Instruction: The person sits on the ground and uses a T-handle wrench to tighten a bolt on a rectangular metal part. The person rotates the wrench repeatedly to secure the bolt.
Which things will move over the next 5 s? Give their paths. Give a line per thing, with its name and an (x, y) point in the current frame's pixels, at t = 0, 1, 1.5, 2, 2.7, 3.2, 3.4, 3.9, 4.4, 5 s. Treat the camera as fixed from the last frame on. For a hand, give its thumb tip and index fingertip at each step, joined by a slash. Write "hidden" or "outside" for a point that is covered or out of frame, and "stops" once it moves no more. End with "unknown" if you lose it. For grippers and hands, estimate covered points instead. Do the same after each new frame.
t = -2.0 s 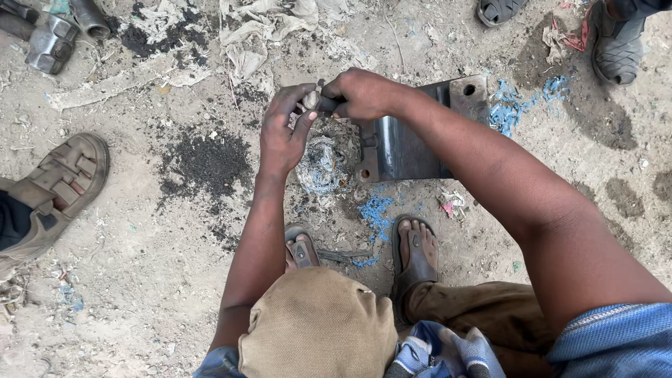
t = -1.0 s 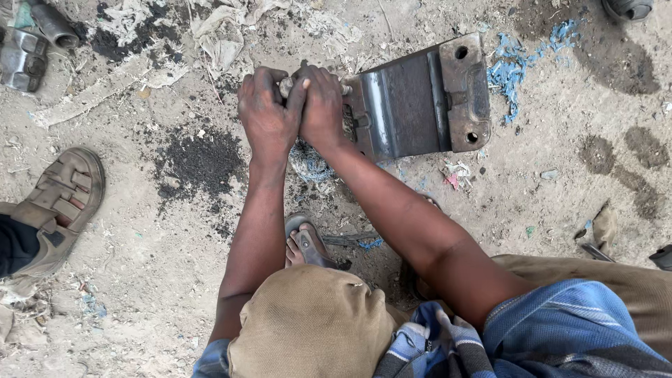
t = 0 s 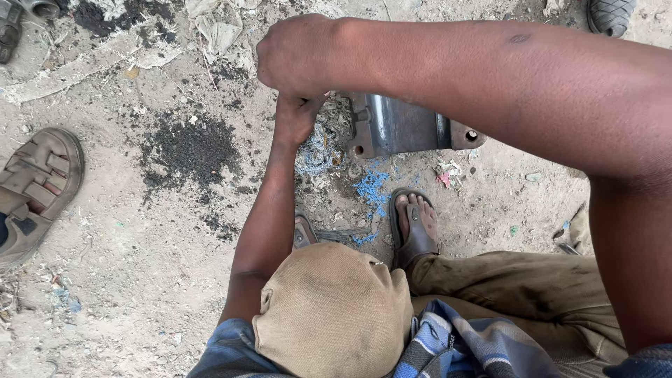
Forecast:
left hand: (328, 91)/(321, 83) (334, 88)/(310, 74) (329, 100)/(303, 79) (320, 100)/(312, 88) (330, 98)/(313, 82) (336, 96)/(320, 78) (333, 90)/(317, 75) (332, 90)/(317, 76) (337, 93)/(322, 73) (342, 87)/(318, 60)
right hand: (302, 88)/(303, 75) (303, 94)/(303, 82) (300, 110)/(294, 95) (306, 116)/(294, 99) (316, 112)/(302, 93) (314, 116)/(300, 98) (310, 98)/(308, 87) (305, 105)/(303, 89) (308, 106)/(306, 93) (307, 100)/(304, 84)

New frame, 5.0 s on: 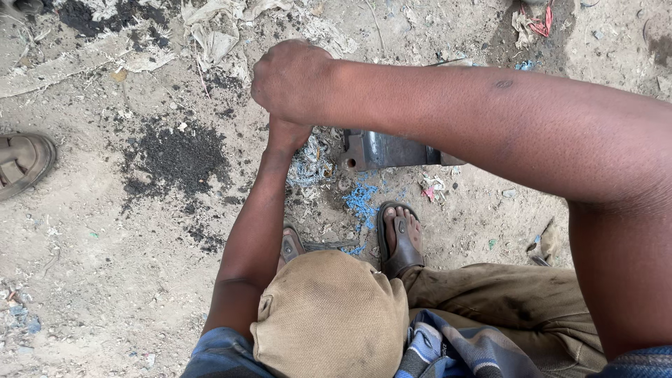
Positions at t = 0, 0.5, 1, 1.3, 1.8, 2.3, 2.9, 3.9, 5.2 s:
left hand: (327, 104)/(304, 77) (326, 99)/(306, 75) (325, 107)/(301, 80) (328, 103)/(302, 75) (328, 99)/(301, 73) (327, 98)/(300, 74) (322, 92)/(303, 78) (320, 106)/(304, 91) (317, 101)/(296, 80)
right hand: (295, 112)/(293, 96) (288, 112)/(288, 97) (287, 111)/(287, 93) (276, 105)/(282, 95) (277, 100)/(282, 90) (284, 102)/(290, 91) (280, 93)/(280, 85) (289, 105)/(284, 91) (280, 106)/(282, 94)

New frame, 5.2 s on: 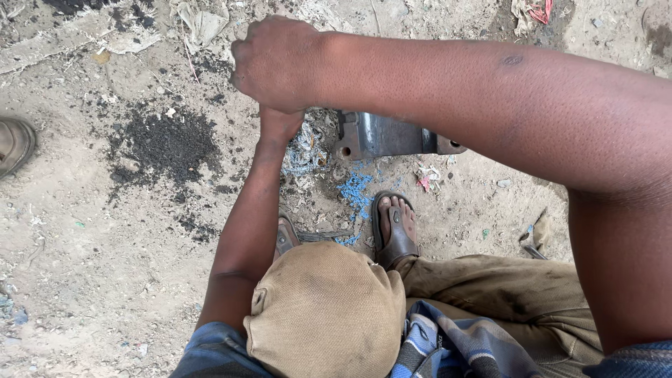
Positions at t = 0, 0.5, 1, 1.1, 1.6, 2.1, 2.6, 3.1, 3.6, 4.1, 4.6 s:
long dark hex-head bolt: hidden (305, 109) (301, 34) (317, 33) (397, 49) (394, 52) (375, 51) (355, 40) (367, 43) (367, 44) (385, 46)
left hand: (314, 87)/(292, 64) (303, 67)/(303, 57) (321, 50)/(304, 27) (333, 53)/(312, 30) (411, 75)/(406, 57) (406, 75)/(398, 63) (403, 37)/outside (402, 39)/outside (408, 45)/outside (400, 45)/outside (391, 33)/(361, 3)
right hand: (275, 91)/(277, 78) (298, 49)/(293, 35) (522, 40)/(543, 26) (530, 51)/(540, 44) (511, 70)/(514, 73) (461, 63)/(456, 44) (394, 76)/(384, 45) (381, 71)/(379, 35) (391, 72)/(394, 28) (393, 79)/(385, 48) (384, 75)/(403, 39)

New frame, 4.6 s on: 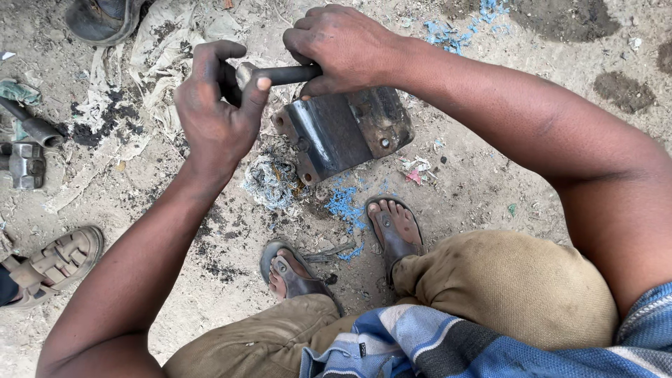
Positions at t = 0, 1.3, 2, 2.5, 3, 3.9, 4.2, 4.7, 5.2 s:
long dark hex-head bolt: (289, 75) (291, 71) (297, 65) (301, 65) (302, 65) stops
left hand: (271, 71)/(243, 55) (277, 71)/(249, 50) (276, 75)/(270, 52) (287, 65)/(264, 54) (283, 75)/(263, 53) (275, 81)/(274, 59) (275, 90)/(280, 71) (282, 73)/(273, 49) (280, 77)/(282, 55)
right hand: (312, 94)/(311, 57) (306, 91)/(301, 56) (314, 84)/(304, 49) (313, 84)/(308, 45) (309, 84)/(304, 50) (322, 74)/(312, 61) (323, 83)/(311, 48) (315, 85)/(306, 48) (315, 84)/(308, 47)

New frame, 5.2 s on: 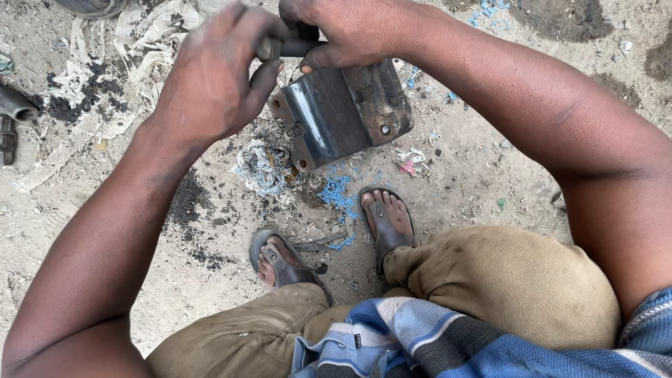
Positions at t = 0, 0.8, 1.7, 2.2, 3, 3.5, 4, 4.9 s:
left hand: (274, 61)/(277, 38) (289, 68)/(263, 19) (290, 65)/(276, 41) (295, 62)/(276, 29) (286, 67)/(272, 44) (288, 59)/(259, 41) (290, 70)/(277, 23) (294, 55)/(266, 37)
right hand: (309, 70)/(303, 31) (314, 67)/(316, 44) (319, 83)/(319, 38) (320, 74)/(323, 38) (331, 71)/(321, 45) (330, 69)/(334, 36) (328, 68)/(334, 48) (325, 71)/(320, 56)

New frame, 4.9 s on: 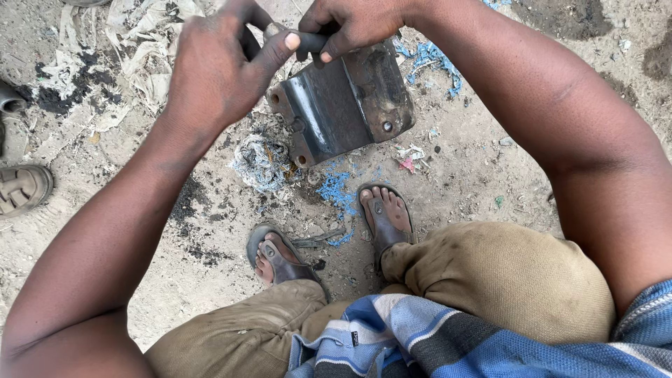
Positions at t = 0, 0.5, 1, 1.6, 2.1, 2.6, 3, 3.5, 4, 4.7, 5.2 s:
long dark hex-head bolt: (311, 43) (312, 43) (308, 45) (321, 46) (320, 50) (322, 50) (317, 51) (321, 51) (329, 47) stops
left hand: (296, 46)/(268, 28) (290, 58)/(287, 44) (273, 15)/(289, 34) (285, 10)/(302, 46) (265, 21)/(291, 55) (266, 25)/(289, 60) (260, 16)/(290, 55) (273, 20)/(291, 64) (276, 17)/(295, 64) (276, 32)/(297, 62) (292, 33)/(299, 65)
right hand: (326, 65)/(321, 49) (335, 61)/(329, 41) (333, 60)/(328, 33) (403, 20)/(398, 15) (414, 56)/(415, 60) (384, 93)/(404, 103) (381, 90)/(393, 97) (383, 92)/(396, 101) (383, 92)/(395, 100) (384, 91)/(392, 96) (386, 90)/(401, 100)

